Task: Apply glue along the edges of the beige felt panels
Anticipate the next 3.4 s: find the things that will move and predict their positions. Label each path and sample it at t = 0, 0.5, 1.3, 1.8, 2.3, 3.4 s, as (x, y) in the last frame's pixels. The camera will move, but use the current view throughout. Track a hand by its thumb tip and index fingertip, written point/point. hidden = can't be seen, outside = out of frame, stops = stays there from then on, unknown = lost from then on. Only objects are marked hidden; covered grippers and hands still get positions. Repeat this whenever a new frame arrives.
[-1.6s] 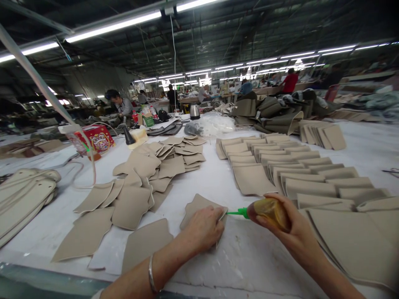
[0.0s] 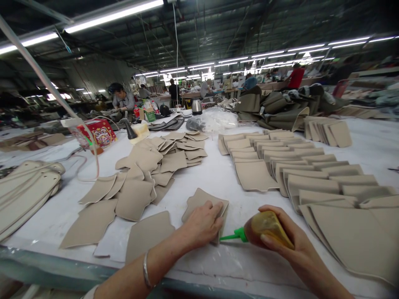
glue bottle with green nozzle: (266, 230) (270, 228) (267, 224) (270, 210) (270, 211) (315, 225)
left hand: (223, 217)/(225, 205) (222, 217)/(224, 205) (222, 216)/(225, 206) (221, 215)/(225, 207) (221, 214)/(226, 206) (198, 202)/(194, 199)
right hand: (263, 227)/(264, 209) (265, 231)/(266, 211) (263, 227)/(265, 208) (264, 213)/(269, 197) (263, 212)/(270, 196) (324, 220)/(300, 206)

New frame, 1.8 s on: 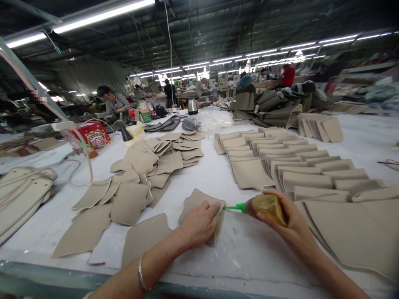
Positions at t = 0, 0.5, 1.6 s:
glue bottle with green nozzle: (266, 208) (265, 209) (309, 221)
left hand: (217, 216)/(222, 207) (217, 215)/(222, 206) (195, 203)/(191, 200)
right hand: (260, 212)/(264, 196) (259, 211)/(265, 195) (318, 216)/(295, 203)

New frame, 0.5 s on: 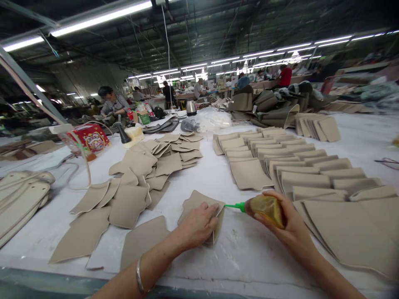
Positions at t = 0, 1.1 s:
glue bottle with green nozzle: (264, 210) (308, 221)
left hand: (216, 216)/(221, 207) (194, 205)/(190, 202)
right hand: (258, 212)/(264, 196) (316, 216)/(293, 204)

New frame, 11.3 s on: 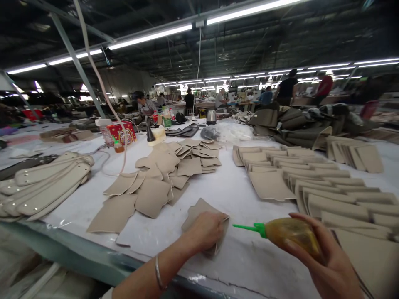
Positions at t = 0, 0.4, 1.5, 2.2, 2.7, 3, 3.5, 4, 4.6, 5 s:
glue bottle with green nozzle: (291, 237) (268, 227) (271, 230) (269, 239) (272, 243) (271, 249) (269, 248) (271, 245) (275, 238) (274, 229)
right hand: (287, 234)/(292, 216) (260, 228)/(267, 209) (263, 227)/(269, 212) (264, 237)/(266, 220) (267, 246)/(270, 227) (265, 250)/(269, 231) (263, 249)/(267, 229) (265, 243)/(267, 224) (269, 242)/(273, 223) (267, 231)/(273, 214)

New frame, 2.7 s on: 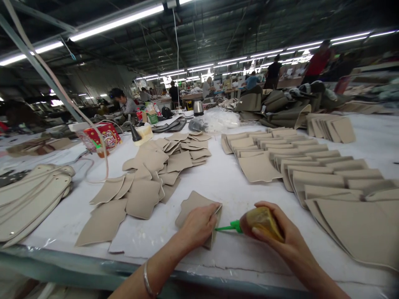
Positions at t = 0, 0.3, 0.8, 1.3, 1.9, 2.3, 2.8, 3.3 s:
glue bottle with green nozzle: (260, 224) (260, 229) (258, 229) (260, 225) (263, 218) (261, 211) (262, 216) (260, 234)
right hand: (256, 227)/(258, 209) (254, 232)/(257, 213) (253, 231)/(255, 212) (254, 226)/(255, 207) (258, 223)/(261, 204) (255, 213)/(260, 196) (255, 216)/(261, 201) (254, 235)/(257, 216)

